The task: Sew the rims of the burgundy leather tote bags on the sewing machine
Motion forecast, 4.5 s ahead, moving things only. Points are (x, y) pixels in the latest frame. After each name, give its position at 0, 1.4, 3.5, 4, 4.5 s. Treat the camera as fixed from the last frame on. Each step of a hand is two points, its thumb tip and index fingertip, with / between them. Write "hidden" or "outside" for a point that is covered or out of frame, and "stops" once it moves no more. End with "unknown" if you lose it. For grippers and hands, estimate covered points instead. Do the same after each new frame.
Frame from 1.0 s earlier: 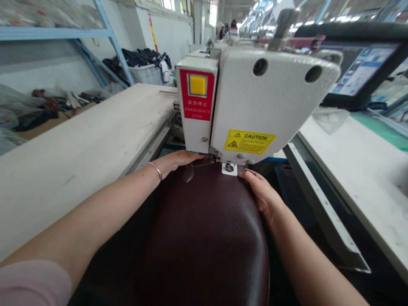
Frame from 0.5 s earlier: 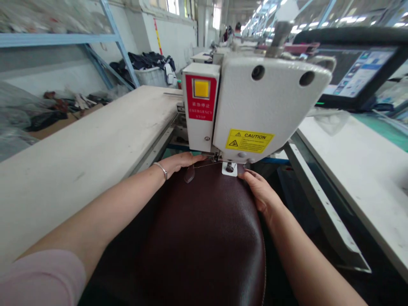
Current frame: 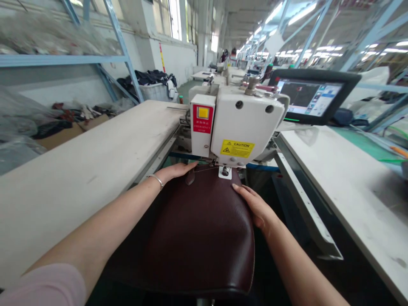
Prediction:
burgundy leather tote bag: (199, 231) outside (238, 230) stops
left hand: (200, 161)/(194, 173) (253, 270)/(240, 268) (216, 175)/(215, 165) (220, 179)/(219, 167) (216, 174)/(219, 170)
right hand: (232, 185)/(234, 185) (211, 212)/(220, 219) (249, 171)/(257, 180) stops

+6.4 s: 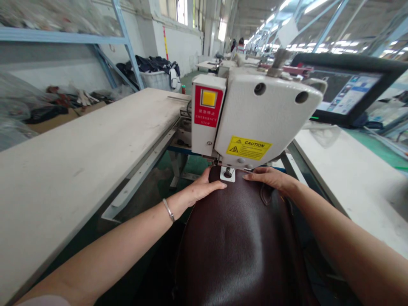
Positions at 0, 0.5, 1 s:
left hand: (227, 184)/(219, 168) (230, 186)/(222, 169) (232, 190)/(224, 178)
right hand: (242, 176)/(244, 176) (243, 178)/(248, 180) (247, 178)/(259, 169)

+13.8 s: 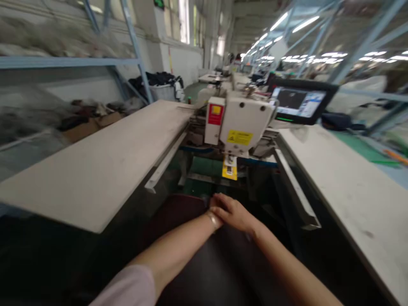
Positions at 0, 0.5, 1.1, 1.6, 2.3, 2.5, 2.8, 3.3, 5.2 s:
burgundy leather tote bag: (214, 259) (209, 251) (223, 230) (235, 210) (236, 201) (235, 199) (234, 198) (234, 198) (232, 203)
right hand: (213, 211)/(214, 201) (210, 205)/(214, 204) (240, 194)/(254, 202) (241, 166)/(253, 173) (243, 162)/(247, 166) stops

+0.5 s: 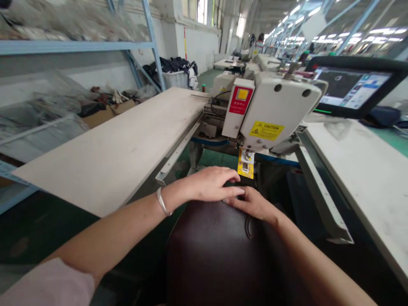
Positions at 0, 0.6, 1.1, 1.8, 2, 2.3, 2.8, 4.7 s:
burgundy leather tote bag: (223, 253) (241, 234) (252, 211) (253, 200) (252, 199) (251, 197) (251, 198) (248, 203)
left hand: (244, 199)/(242, 193) (231, 177)/(233, 176) (239, 159)/(234, 160) (238, 152)/(241, 154) (237, 151)/(238, 155) (237, 155)/(242, 154) (240, 158)/(238, 151) (239, 162)/(238, 162)
right hand: (226, 203)/(230, 202) (261, 195)/(277, 206) (263, 163)/(276, 172) (264, 158)/(267, 163) stops

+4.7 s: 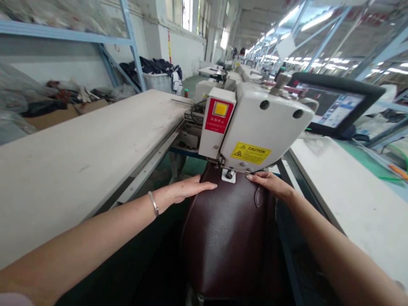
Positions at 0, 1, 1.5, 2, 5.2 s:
burgundy leather tote bag: (231, 236) hidden outside outside (200, 232)

